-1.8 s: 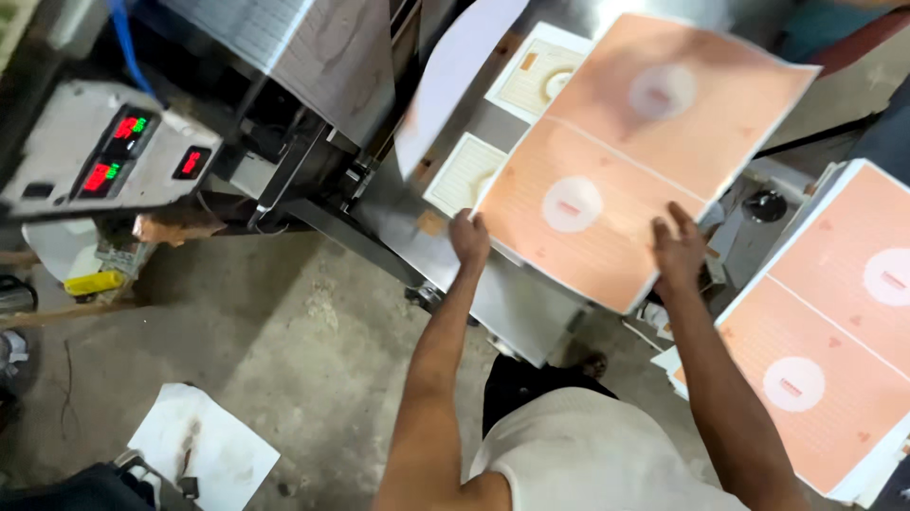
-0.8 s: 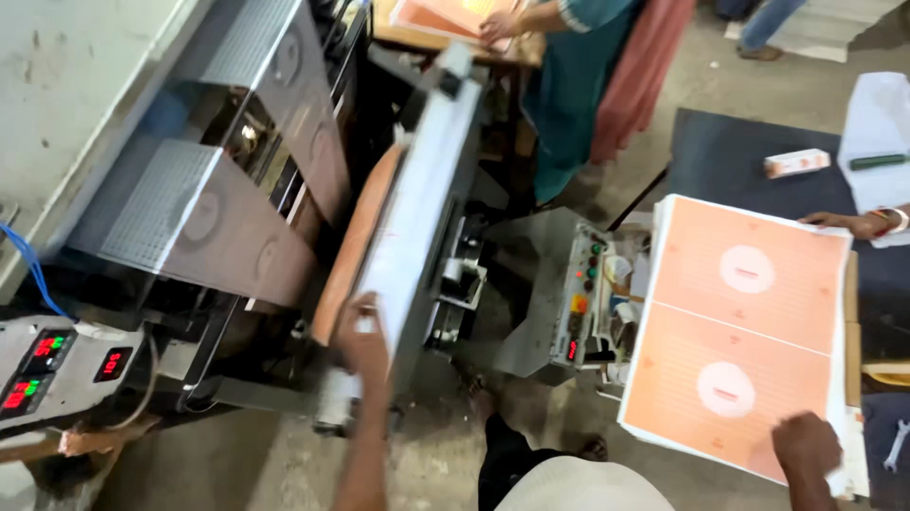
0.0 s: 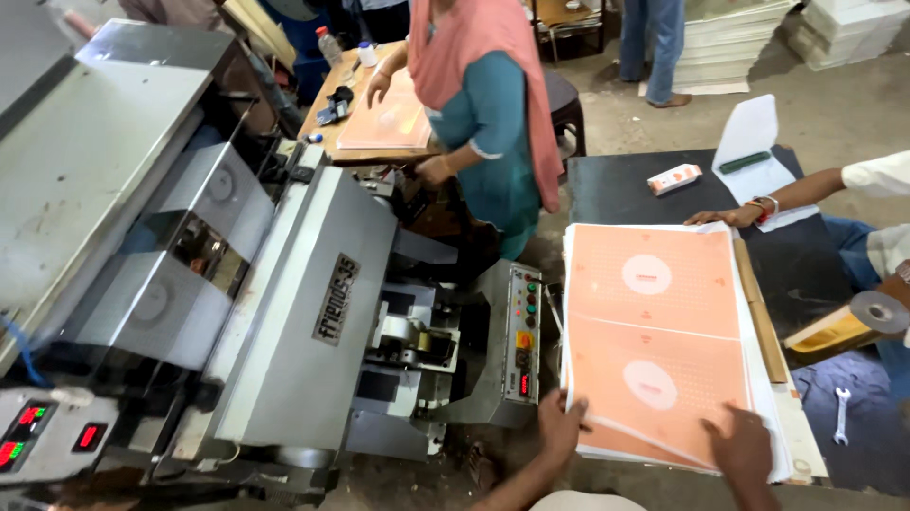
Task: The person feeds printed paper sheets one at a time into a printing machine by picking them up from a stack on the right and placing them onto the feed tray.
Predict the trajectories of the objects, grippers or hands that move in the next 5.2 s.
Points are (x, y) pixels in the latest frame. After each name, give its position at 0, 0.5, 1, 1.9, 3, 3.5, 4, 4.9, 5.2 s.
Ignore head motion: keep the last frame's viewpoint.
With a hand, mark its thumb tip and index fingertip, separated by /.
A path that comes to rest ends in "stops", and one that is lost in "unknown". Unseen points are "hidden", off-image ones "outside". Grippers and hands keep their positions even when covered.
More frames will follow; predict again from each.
orange printed sheet: (651, 329) (503, 246) (396, 281) (255, 272) (255, 272) (255, 272) hidden hidden hidden
orange printed sheet: hidden (699, 305) (699, 305) (699, 305) (610, 266) (475, 256) (427, 286) hidden hidden
left hand: (581, 396)/(574, 386) (389, 335)/(390, 328) (342, 369)/(337, 369) (291, 335)/(294, 330) (489, 306)/(491, 298) (369, 350)/(368, 356) (337, 360)/(332, 363) (572, 377)/(545, 352) (623, 403)/(610, 385)
right hand: (695, 413)/(722, 397) (562, 297)/(554, 286) (442, 292)/(447, 280) (676, 363)/(686, 366) (629, 328)/(620, 323) (478, 275)/(487, 260) (446, 283)/(450, 276) (674, 390)/(683, 391) (707, 409)/(712, 410)

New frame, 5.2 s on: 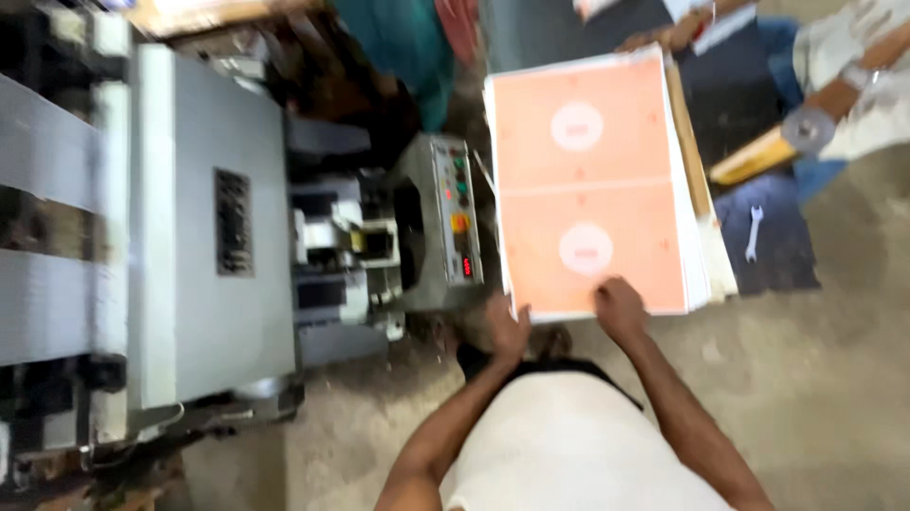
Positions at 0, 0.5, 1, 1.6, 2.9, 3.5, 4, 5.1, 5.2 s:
orange printed sheet: (583, 187) (476, 157) (329, 186) (269, 221) (269, 221) (269, 221) hidden hidden hidden
orange printed sheet: hidden (599, 185) (599, 185) (599, 185) (575, 168) (365, 154) (321, 210) hidden hidden
left hand: (526, 306)/(513, 291) (338, 274)/(339, 258) (266, 313)/(266, 319) (241, 333)/(239, 337) (512, 256)/(506, 245) (297, 300)/(299, 296) (282, 318)/(276, 321) (530, 284)/(499, 262) (556, 293)/(528, 270)
right hand: (599, 291)/(604, 290) (544, 229)/(537, 210) (365, 220)/(371, 199) (373, 226)/(375, 217) (653, 258)/(678, 234) (449, 194)/(441, 178) (371, 233)/(374, 216) (631, 271)/(638, 270) (623, 284)/(629, 284)

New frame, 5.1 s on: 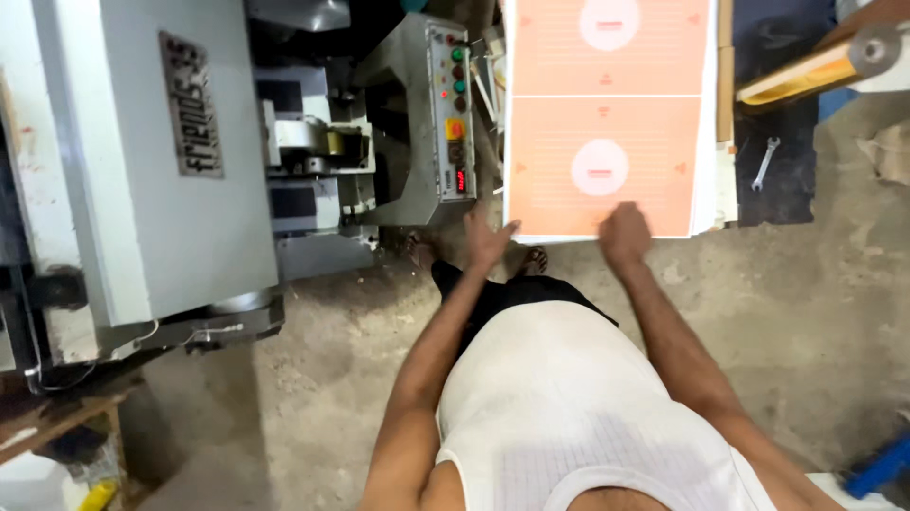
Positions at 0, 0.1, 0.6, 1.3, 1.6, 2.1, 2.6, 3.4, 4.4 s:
orange printed sheet: (604, 99) (604, 99) (586, 113) (342, 107) (314, 137) (226, 163) hidden hidden hidden
orange printed sheet: hidden hidden (598, 108) (598, 108) (598, 108) (598, 108) (598, 108) (599, 126) (313, 146)
left hand: (511, 222)/(480, 196) (537, 233)/(511, 207) (489, 196)/(484, 183) (276, 244)/(271, 245) (268, 253)/(263, 257) (162, 279)/(156, 278) (464, 214)/(442, 203) (483, 202)/(477, 186) (273, 262)/(272, 269)
right hand: (615, 213)/(621, 213) (604, 226)/(610, 227) (649, 214)/(664, 190) (390, 144)/(393, 121) (379, 161)/(379, 143) (484, 174)/(485, 161) (652, 204)/(657, 207) (660, 186)/(656, 165) (388, 157)/(390, 140)

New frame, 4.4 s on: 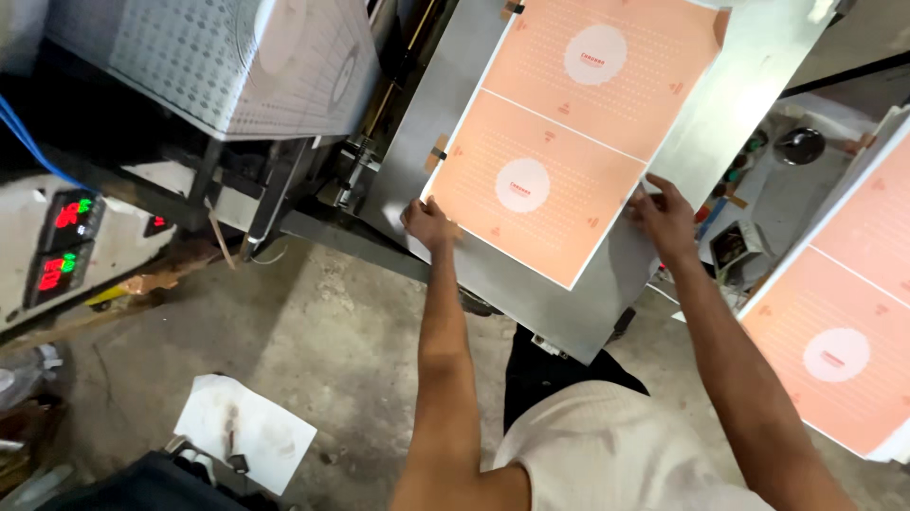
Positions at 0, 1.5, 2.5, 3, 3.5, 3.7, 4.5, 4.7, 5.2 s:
orange printed sheet: (562, 128) hidden (595, 1) hidden hidden hidden hidden hidden hidden
orange printed sheet: (853, 291) (863, 299) (588, 127) (506, 106) (506, 106) (506, 106) (506, 106) (506, 106) hidden
orange printed sheet: hidden (865, 288) (865, 288) (865, 288) (865, 288) (865, 288) (869, 255) (793, 178) (587, 128)
left hand: (431, 197)/(425, 201) (844, 405)/(836, 381) (457, 205)/(450, 204) (383, 191)/(376, 190) (654, 288)/(645, 270) (720, 364)/(707, 324) (746, 363)/(738, 335) (592, 290)/(587, 275) (455, 200)/(447, 200)
right hand: (641, 196)/(647, 178) (890, 447)/outside (639, 189)/(652, 169) (736, 273)/(741, 262) (817, 397)/(822, 400) (772, 387)/(775, 389) outside (877, 336)/(872, 294) (635, 193)/(645, 173)

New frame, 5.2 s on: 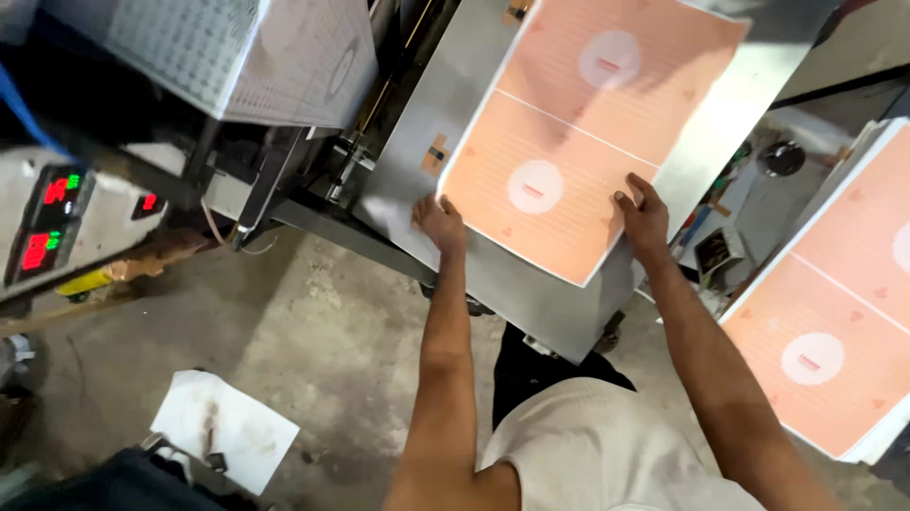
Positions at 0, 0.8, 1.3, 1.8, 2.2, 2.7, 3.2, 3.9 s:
orange printed sheet: (574, 131) hidden hidden hidden (454, 191) hidden hidden hidden
orange printed sheet: (846, 298) (846, 298) (846, 298) (866, 302) (770, 139) (568, 144) (502, 123) hidden
left hand: (444, 198)/(436, 198) (480, 198)/(481, 188) (729, 401)/(729, 370) (835, 403)/(834, 371) (546, 263)/(547, 257) (443, 212)/(435, 209) (367, 194)/(366, 189) (727, 403)/(718, 362)
right hand: (618, 195)/(629, 176) (847, 403)/(855, 409) (774, 414)/(778, 418) (892, 455)/(886, 423) (832, 333)/(826, 295) (612, 225)/(623, 206) (744, 327)/(749, 317) (772, 417)/(776, 422)

